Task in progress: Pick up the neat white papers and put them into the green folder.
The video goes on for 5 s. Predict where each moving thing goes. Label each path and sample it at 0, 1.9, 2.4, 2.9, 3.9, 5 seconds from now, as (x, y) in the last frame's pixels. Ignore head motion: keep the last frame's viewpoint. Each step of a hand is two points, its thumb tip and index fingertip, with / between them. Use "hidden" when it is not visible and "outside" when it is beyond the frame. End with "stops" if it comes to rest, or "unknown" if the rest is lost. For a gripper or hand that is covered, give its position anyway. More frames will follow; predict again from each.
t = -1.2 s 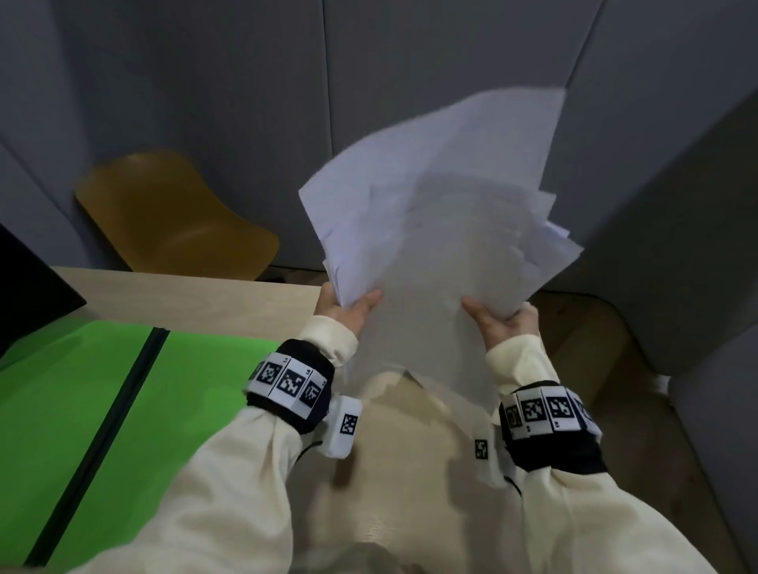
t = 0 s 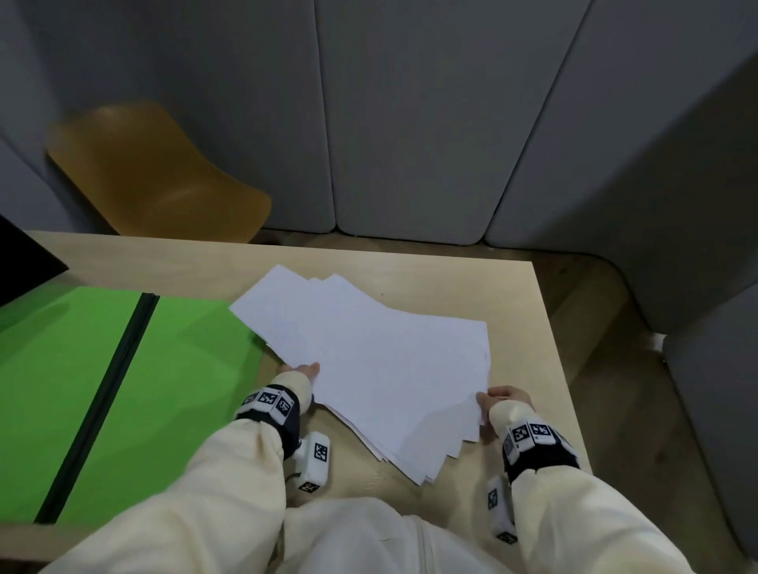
stack of white papers: (385, 369) (395, 379) (393, 376) (398, 378) (397, 385) (389, 379)
right hand: (475, 398)/(484, 398) (499, 423)/(514, 414) (471, 398)/(504, 413) (470, 403)/(505, 407) (473, 411)/(493, 417) (444, 397)/(461, 391)

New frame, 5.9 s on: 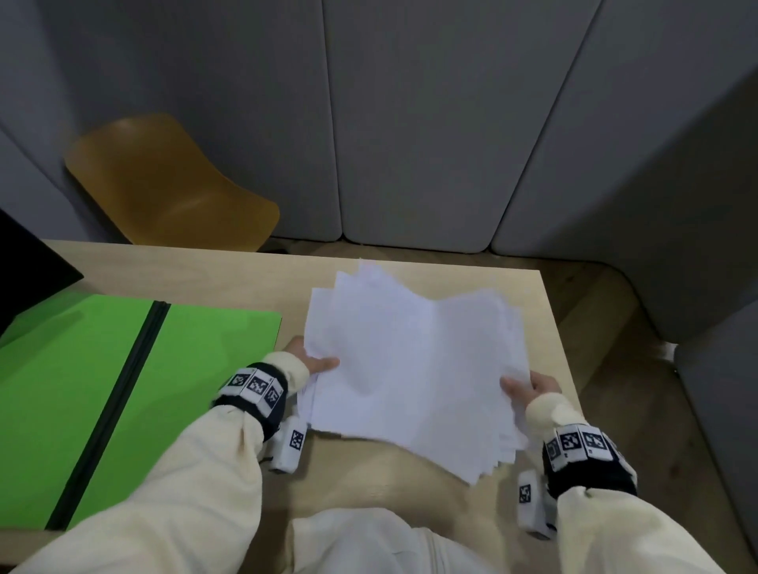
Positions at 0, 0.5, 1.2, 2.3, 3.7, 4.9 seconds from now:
stack of white papers: (417, 369) (421, 325) (425, 324) (426, 350) (435, 335) (436, 340)
left hand: (339, 361)/(314, 351) (348, 341)/(311, 339) (346, 336)/(314, 331) (346, 338)/(310, 334) (356, 278)/(334, 287) (376, 285)/(329, 259)
right hand: (500, 379)/(505, 378) (489, 371)/(512, 364) (480, 365)/(514, 369) (508, 368)/(524, 355) (497, 348)/(514, 336) (500, 347)/(511, 352)

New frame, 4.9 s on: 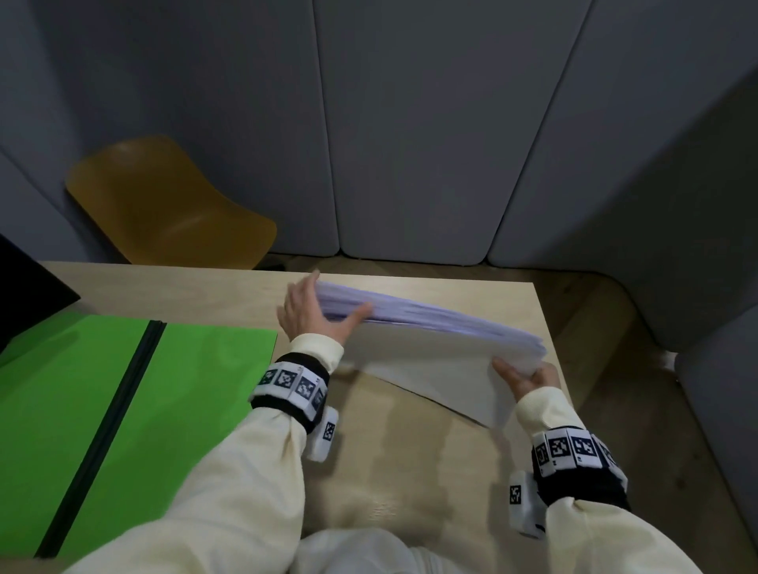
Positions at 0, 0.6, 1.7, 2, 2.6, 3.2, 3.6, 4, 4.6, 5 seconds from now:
stack of white papers: (429, 355) (422, 319) (434, 339) (434, 336) (440, 320) (430, 326) (436, 327) (427, 335) (391, 336) (407, 346)
left hand: (368, 302)/(322, 277) (369, 281)/(372, 269) (398, 329)/(382, 279) (404, 311)/(386, 275) (392, 261)/(375, 278) (375, 247)/(371, 252) (417, 275)/(389, 253) (394, 281)/(366, 238) (322, 252)/(325, 244) (306, 302)/(307, 290)
right hand: (493, 362)/(504, 365) (505, 310)/(510, 305) (491, 345)/(504, 305) (485, 330)/(498, 303) (514, 271)/(502, 269) (473, 300)/(483, 276) (487, 302)/(497, 291) (470, 312)/(486, 300) (501, 359)/(495, 365) (496, 339)/(498, 335)

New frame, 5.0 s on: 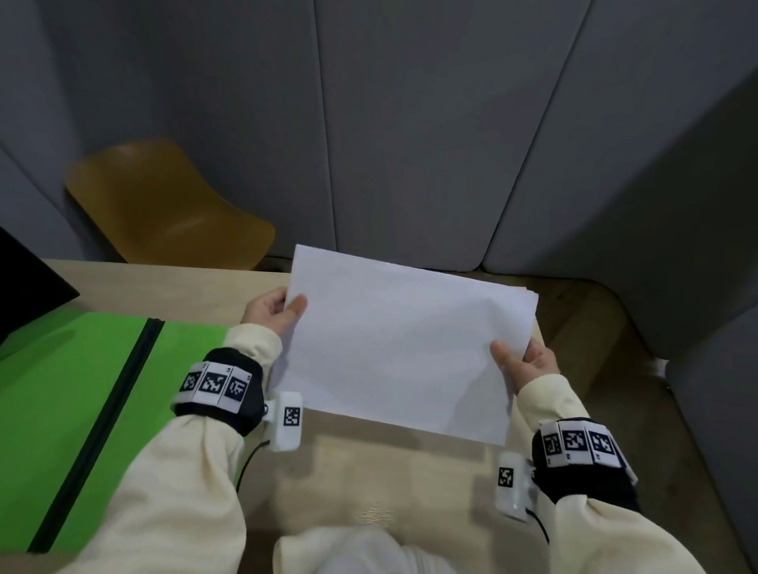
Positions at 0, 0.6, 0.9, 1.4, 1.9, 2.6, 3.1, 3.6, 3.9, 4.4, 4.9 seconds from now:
stack of white papers: (403, 343) (430, 302) (417, 352) (406, 358) (415, 324) (428, 351) (431, 349) (430, 339) (434, 341) (437, 344) (424, 367)
left hand: (305, 299)/(305, 289) (339, 323)/(330, 294) (350, 349)/(347, 329) (344, 311)/(347, 297) (349, 300)/(345, 294) (400, 313)/(401, 303) (402, 317)/(400, 282) (403, 299)/(376, 286) (394, 325)/(364, 307) (383, 356)/(365, 349) (376, 363)/(366, 350)
right hand: (489, 337)/(491, 334) (514, 318)/(507, 310) (489, 353)/(492, 341) (494, 339)/(493, 324) (478, 325)/(470, 317) (471, 329)/(486, 319) (505, 320)/(485, 310) (493, 299)/(494, 303) (484, 316)/(492, 311) (464, 342)/(482, 341) (448, 391)/(462, 386)

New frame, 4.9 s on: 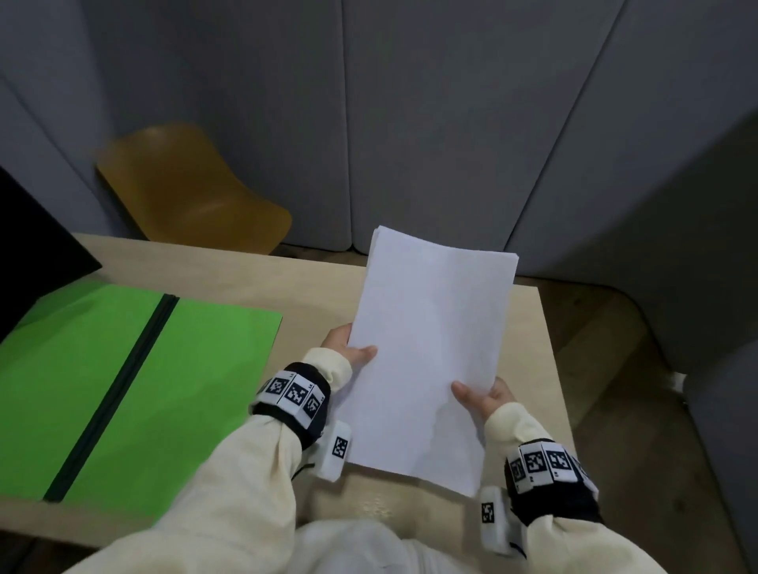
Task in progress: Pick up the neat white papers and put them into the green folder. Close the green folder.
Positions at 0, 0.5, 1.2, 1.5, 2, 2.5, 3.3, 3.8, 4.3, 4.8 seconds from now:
stack of white papers: (424, 357) (404, 387) (247, 378) (205, 384) (258, 383) (315, 381) (316, 381) (306, 390) (306, 390) hidden
green folder with black spine: (122, 388) (122, 388) (101, 389) (108, 387) (227, 385) (289, 389) (292, 391) (285, 388) (262, 391) (351, 392)
left hand: (375, 350)/(368, 337) (352, 367)/(344, 356) (113, 406)/(115, 386) (110, 413)/(114, 391) (215, 387)/(227, 384) (273, 389)/(286, 385) (179, 414)/(137, 404) (158, 389)/(133, 370) (206, 350)/(225, 332) (275, 396)/(279, 396)
right hand: (445, 382)/(461, 380) (427, 391)/(447, 393) (320, 387)/(347, 390) (290, 397)/(317, 402) (338, 394)/(367, 402) (380, 400)/(401, 405) (390, 404)/(406, 402) (398, 413)/(415, 405) (254, 308)/(274, 315) (374, 386)/(390, 373)

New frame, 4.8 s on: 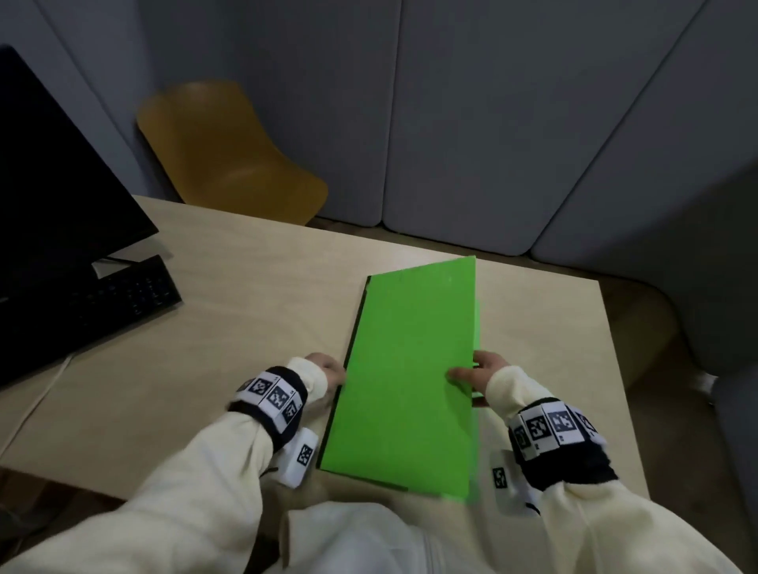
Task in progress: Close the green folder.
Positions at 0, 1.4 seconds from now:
green folder with black spine: (409, 376) (353, 372)
left hand: (342, 377)/(343, 376) (277, 382)/(278, 374)
right hand: (446, 374)/(457, 361) (408, 411)/(407, 407)

